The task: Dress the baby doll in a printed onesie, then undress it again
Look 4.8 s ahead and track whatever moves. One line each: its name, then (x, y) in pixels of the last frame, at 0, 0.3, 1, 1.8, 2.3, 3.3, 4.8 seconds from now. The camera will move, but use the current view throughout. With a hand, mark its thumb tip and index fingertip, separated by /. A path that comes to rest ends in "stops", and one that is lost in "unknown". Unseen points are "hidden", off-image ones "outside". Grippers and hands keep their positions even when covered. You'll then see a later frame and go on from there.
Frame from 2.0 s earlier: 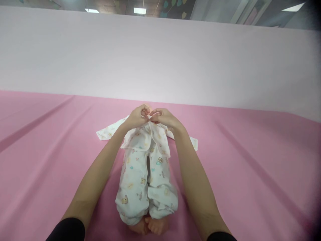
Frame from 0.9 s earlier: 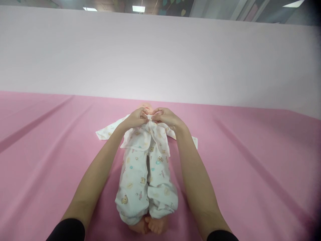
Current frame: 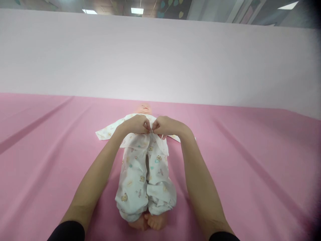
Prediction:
left hand: (148, 133)/(149, 133) (147, 132)/(150, 131) (147, 132)/(150, 124) (147, 132)/(150, 125) (147, 131)/(148, 125) (145, 132)/(149, 128) (130, 157)/(132, 150)
right hand: (158, 135)/(159, 136) (156, 133)/(157, 134) (155, 134)/(154, 134) (154, 134)/(152, 135) (151, 133)/(151, 133) (151, 132)/(152, 133) (160, 150)/(161, 145)

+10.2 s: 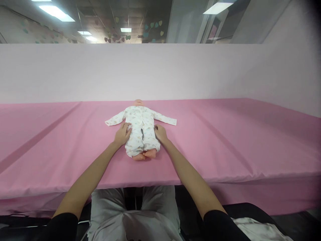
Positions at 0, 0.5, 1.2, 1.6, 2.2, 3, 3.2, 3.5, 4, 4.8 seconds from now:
left hand: (131, 129)/(132, 125) (131, 129)/(132, 125) (131, 129)/(132, 125) (131, 129)/(132, 125) (129, 120)/(131, 121) (138, 105)/(140, 105) (139, 106)/(141, 107) (140, 107)/(141, 109) (140, 105)/(141, 107) (141, 107)/(141, 105)
right hand: (156, 128)/(153, 128) (156, 128)/(153, 128) (156, 128)/(153, 128) (156, 128)/(153, 128) (158, 121)/(155, 119) (144, 106)/(141, 104) (143, 107)/(141, 106) (143, 108)/(141, 106) (143, 106)/(142, 104) (143, 109)/(144, 111)

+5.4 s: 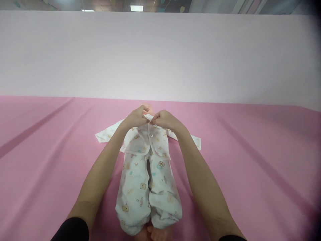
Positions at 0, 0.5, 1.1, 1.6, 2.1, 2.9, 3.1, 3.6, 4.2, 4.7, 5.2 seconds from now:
white printed baby shirt: (147, 139) (147, 139) (146, 141) (146, 140) (147, 140) (146, 139) (147, 138) (148, 139) (148, 139) (147, 138) (131, 131)
left hand: (148, 122)/(149, 112) (151, 121)/(153, 113) (149, 136)/(153, 128) (148, 134)/(154, 124) (148, 134)/(154, 123) (144, 121)/(151, 117) (142, 122)/(149, 118) (153, 121)/(148, 119) (151, 123)/(149, 124) (148, 124)/(146, 123) (132, 110)/(134, 107)
right hand: (153, 125)/(152, 126) (155, 125)/(155, 128) (154, 138)/(153, 138) (155, 138)/(154, 138) (153, 139)/(153, 139) (146, 121)/(148, 120) (151, 124)/(148, 118) (151, 119)/(153, 118) (155, 121)/(153, 120) (154, 123)/(151, 117) (163, 117)/(157, 112)

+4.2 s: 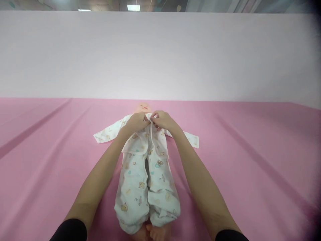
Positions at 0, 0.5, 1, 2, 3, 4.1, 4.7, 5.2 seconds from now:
white printed baby shirt: (145, 138) (145, 138) (129, 130) (118, 132) (117, 133) (110, 138) stops
white printed baby pants: (146, 187) (146, 187) (146, 187) (146, 187) (146, 187) (145, 177) (144, 186) (144, 190)
left hand: (149, 122)/(147, 124) (145, 123)/(144, 122) (130, 110)/(131, 107) (113, 121)/(117, 117) (107, 123)/(110, 117) (139, 130)/(138, 131) (130, 144)/(128, 154) (132, 150)/(127, 158)
right hand: (153, 120)/(151, 120) (152, 123)/(149, 116) (160, 116)/(155, 112) (177, 127)/(175, 124) unknown

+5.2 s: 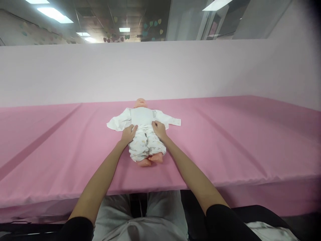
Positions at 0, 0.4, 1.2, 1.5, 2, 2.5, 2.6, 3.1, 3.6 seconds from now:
white printed baby pants: (146, 143) (147, 143) (148, 145) (148, 146) (149, 145) (153, 146) (154, 147) (156, 151) (163, 162)
left hand: (137, 126)/(134, 132) (137, 126)/(134, 131) (139, 130)/(135, 137) (143, 140)/(134, 141) (145, 138)/(137, 139) (151, 165)/(145, 135) (152, 168)/(145, 135) (153, 169)/(152, 141) (150, 168)/(161, 159)
right hand: (153, 122)/(156, 127) (154, 122)/(155, 127) (152, 127)/(159, 133) (152, 131)/(160, 136) (151, 130)/(158, 133) (155, 160)/(155, 139) (154, 164)/(156, 139) (154, 161)/(162, 154) (164, 167)/(169, 167)

